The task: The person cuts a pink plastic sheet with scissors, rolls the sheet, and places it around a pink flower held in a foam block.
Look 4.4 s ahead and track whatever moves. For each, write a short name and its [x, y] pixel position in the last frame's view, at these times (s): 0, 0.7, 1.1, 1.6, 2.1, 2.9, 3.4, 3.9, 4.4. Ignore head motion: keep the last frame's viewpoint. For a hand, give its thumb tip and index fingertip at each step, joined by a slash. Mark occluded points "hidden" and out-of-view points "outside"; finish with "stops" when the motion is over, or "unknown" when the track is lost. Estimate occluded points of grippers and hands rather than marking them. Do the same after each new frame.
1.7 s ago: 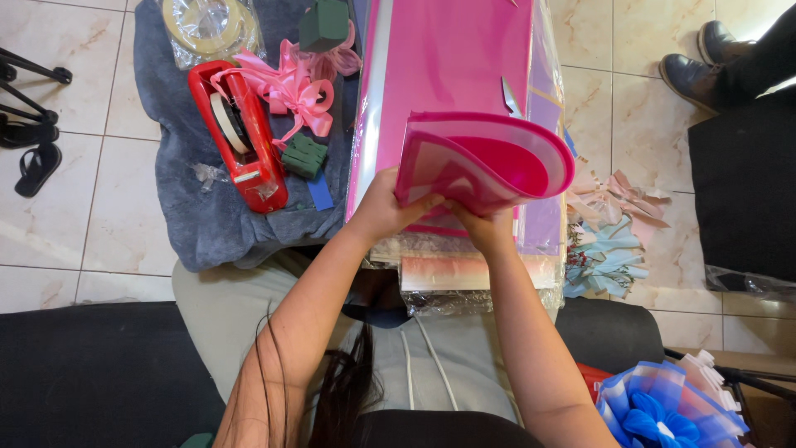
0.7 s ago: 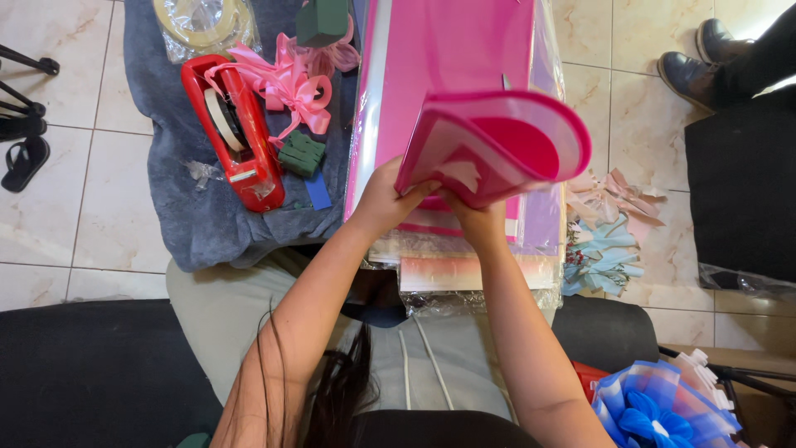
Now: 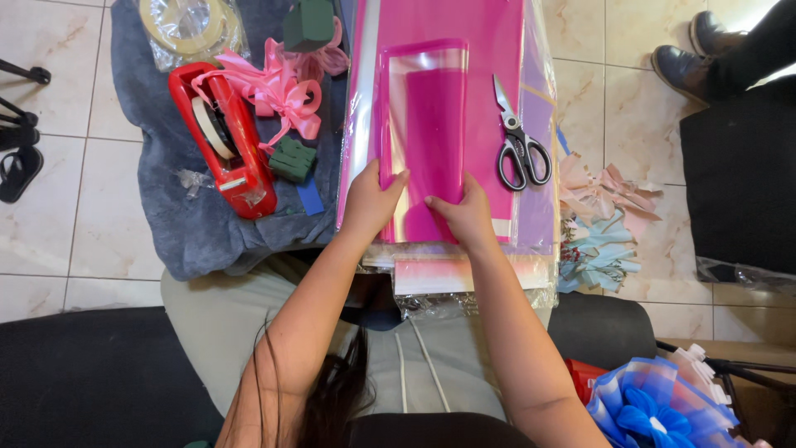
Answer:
folded pink plastic sheet: [425, 139] [423, 146] [421, 132] [369, 123] [374, 148] [366, 159] [367, 166] [361, 168] [371, 175]
black-handled scissors: [514, 132] [515, 128] [515, 147] [451, 273] [440, 260] [440, 262] [441, 266] [434, 270] [440, 264]
left hand: [403, 177]/[392, 175] [390, 179]/[382, 164] [380, 169]/[374, 155] [309, 112]/[294, 90] [318, 144]/[310, 124] [311, 166]/[313, 153] [307, 176]/[310, 163] [298, 178]/[303, 164] [313, 193]/[321, 184]
right hand: [426, 207]/[442, 187] [515, 173]/[536, 155] [510, 179]/[519, 155] [441, 339]/[427, 291] [471, 320]/[412, 281] [495, 340]/[418, 274] [478, 335]/[424, 287] [448, 329]/[417, 296] [459, 314]/[414, 283]

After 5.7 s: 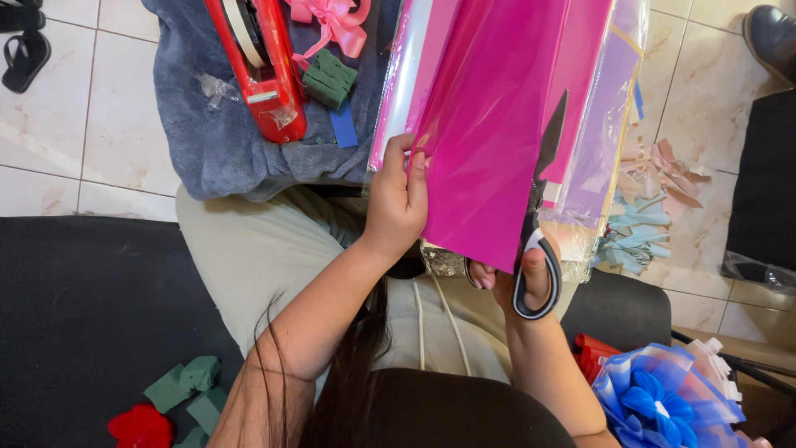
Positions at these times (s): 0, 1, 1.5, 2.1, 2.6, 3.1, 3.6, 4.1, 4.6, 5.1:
folded pink plastic sheet: [488, 131] [521, 156] [528, 165] [516, 178] [523, 185] [495, 200] [479, 74] [463, 58] stops
black-handled scissors: [537, 205] [565, 200] [576, 194] [565, 195] [579, 182] [633, 163] [538, 84] [540, 70] [530, 107] [530, 107]
tall green foam block: hidden hidden hidden hidden hidden hidden hidden hidden [402, 114] [401, 153]
dusty pink flower with white center: hidden hidden hidden hidden hidden hidden hidden hidden [500, 32] [454, 158]
left hand: [416, 162]/[427, 152] [437, 191]/[445, 177] [437, 205]/[446, 190] [433, 213]/[441, 202] [434, 221]/[443, 213] [416, 229]/[424, 223] [449, 117]/[424, 101] unknown
right hand: [555, 254]/[492, 272] [570, 251]/[518, 229] [581, 238]/[544, 200] [572, 227]/[540, 198] [581, 231]/[546, 201] [633, 193]/[594, 169] [524, 140]/[540, 126] [508, 133]/[512, 118] [457, 112]/[465, 81] [446, 171]/[463, 152]

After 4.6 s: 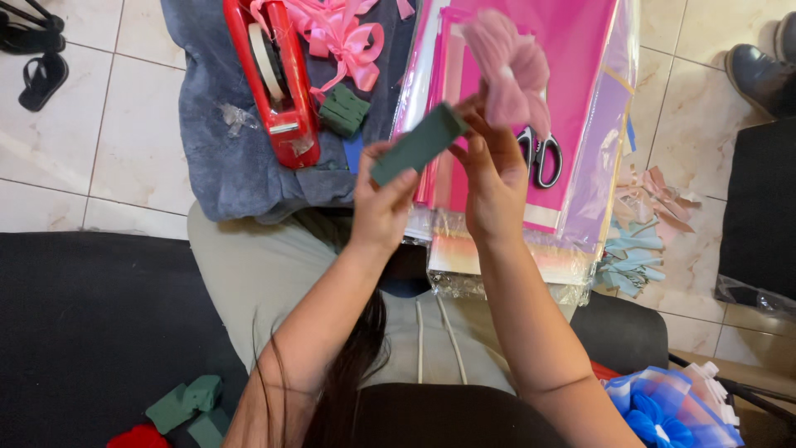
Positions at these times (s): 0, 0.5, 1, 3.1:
tall green foam block: [417, 146] [413, 186] [393, 207] [374, 146]
dusty pink flower with white center: [507, 72] [462, 196] [445, 223] outside
left hand: [419, 176]/[389, 150] [435, 219]/[422, 176] [432, 228]/[408, 185] [386, 182]/[368, 167]
right hand: [471, 147]/[477, 118] [458, 199]/[475, 182] [434, 239]/[474, 202] [486, 226]/[489, 202]

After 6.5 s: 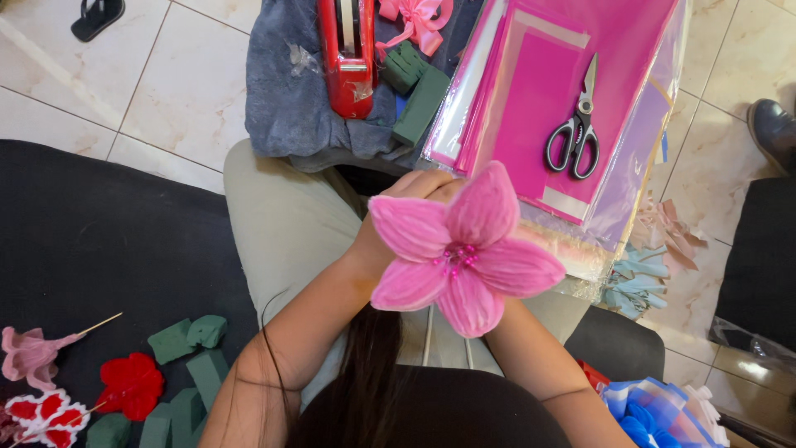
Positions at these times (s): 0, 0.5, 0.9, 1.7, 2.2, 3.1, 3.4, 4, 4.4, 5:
tall green foam block: [420, 106] [420, 106] [420, 106] [436, 88] [458, 112] [455, 146] [461, 147] [475, 142] stops
bright pink lily flower on a stick: [460, 255] [373, 201] [383, 158] [527, 97] [699, 143] [655, 197] [656, 211] [552, 236] [531, 241] [526, 234]
short wooden stick piece: hidden hidden [471, 66] [452, 53] stops
left hand: [459, 218]/[464, 195] [422, 220]/[429, 209] [387, 178]/[388, 177] [430, 140]/[401, 114] [445, 151]/[433, 110] [468, 177]/[469, 131] [471, 179]/[471, 131] [477, 176]/[483, 132] [481, 182]/[485, 135] [473, 175]/[482, 136]
right hand: [481, 259]/[507, 281] [432, 225]/[428, 225] [463, 89]/[476, 59] [473, 139]/[475, 136] [560, 152]/[549, 153] [525, 181]/[521, 174] [525, 180]/[524, 172] [532, 174]/[539, 161] [532, 185]/[544, 174] [542, 198]/[560, 183]

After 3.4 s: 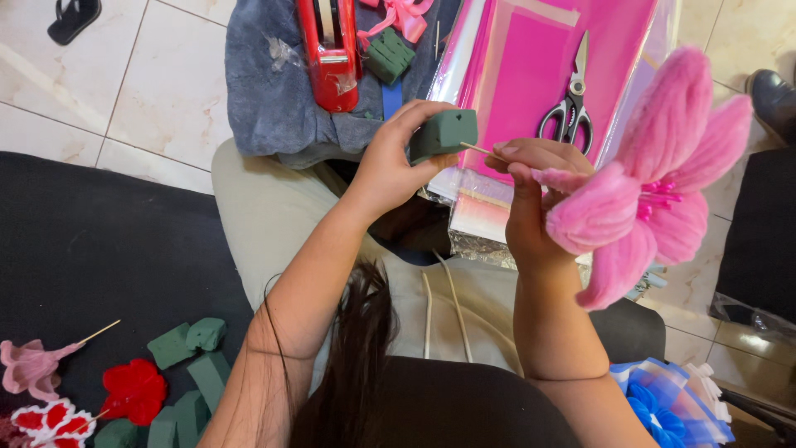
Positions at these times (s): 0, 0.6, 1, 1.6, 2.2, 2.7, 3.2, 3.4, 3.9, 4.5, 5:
black-handled scissors: [575, 96] [575, 96] [575, 96] [575, 96] [575, 96] [575, 96] [575, 96] [575, 96] [575, 96] [575, 92] [560, 76]
tall green foam block: [444, 133] [458, 128] [464, 123] [458, 121] [444, 127] [450, 136] [435, 140] [421, 145] [422, 148] stops
bright pink lily flower on a stick: [649, 189] [545, 220] [527, 225] [521, 218] [555, 156] [585, 133] [554, 138] [533, 154] [501, 129] [429, 79] [368, 103]
left hand: [461, 165]/[458, 116] [466, 162]/[469, 116] [470, 168]/[473, 119] [462, 162]/[469, 120] [470, 170]/[471, 124] [480, 177]/[482, 127] [472, 173]/[484, 115] [476, 171]/[480, 123] [456, 160]/[458, 126] [429, 154]/[430, 112] [389, 154]/[384, 113]
right hand: [514, 164]/[512, 156] [522, 157]/[528, 143] [526, 168]/[537, 156] [536, 180]/[554, 165] [516, 170]/[539, 145] [508, 172]/[531, 142] [516, 160]/[515, 132] [484, 147]/[496, 101] [459, 156]/[501, 119] [534, 140]/[587, 108] [517, 118]/[560, 80]

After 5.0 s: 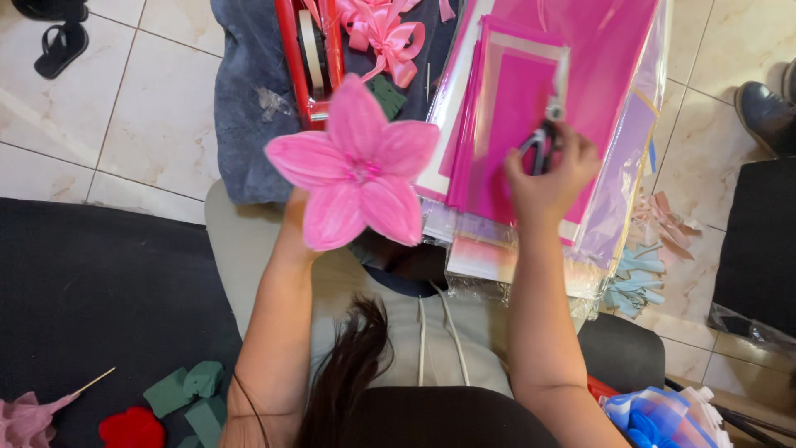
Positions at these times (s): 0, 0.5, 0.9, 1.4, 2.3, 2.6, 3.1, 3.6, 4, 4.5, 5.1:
folded pink plastic sheet: [504, 118] [529, 95] [540, 133] stops
single cut piece of pink plastic sheet: hidden hidden [515, 111] [518, 143] [603, 125] [539, 145] [466, 169] [499, 173] [501, 166] [526, 164] [525, 157]
black-handled scissors: [551, 122] [431, 67] stops
tall green foam block: [407, 238] [402, 247] [398, 254] hidden hidden [412, 242] [385, 235] [385, 237] [380, 238] [390, 234] [386, 230]
bright pink lily flower on a stick: [359, 169] [355, 193] [383, 196] [396, 199] [395, 191] [405, 183] [378, 172] [376, 174] [372, 174] [387, 167] [374, 161]
left hand: [382, 218]/[376, 177] [354, 205]/[348, 171] [381, 210]/[376, 182] [395, 223]/[391, 201] [396, 228]/[395, 223] [406, 227]/[401, 219] [400, 234]/[381, 206] [400, 233]/[380, 209] [393, 235]/[373, 208] [401, 228]/[382, 202] [391, 227]/[370, 197]
right hand: [510, 165]/[551, 132] [451, 128]/[481, 113] [486, 143]/[491, 143] [563, 155]/[566, 154] [629, 153]/[629, 177] [541, 191]/[549, 185] [481, 207]/[481, 203] [499, 202]/[508, 196] [568, 178]/[568, 178] [574, 193]/[616, 173] [483, 231]/[479, 226]

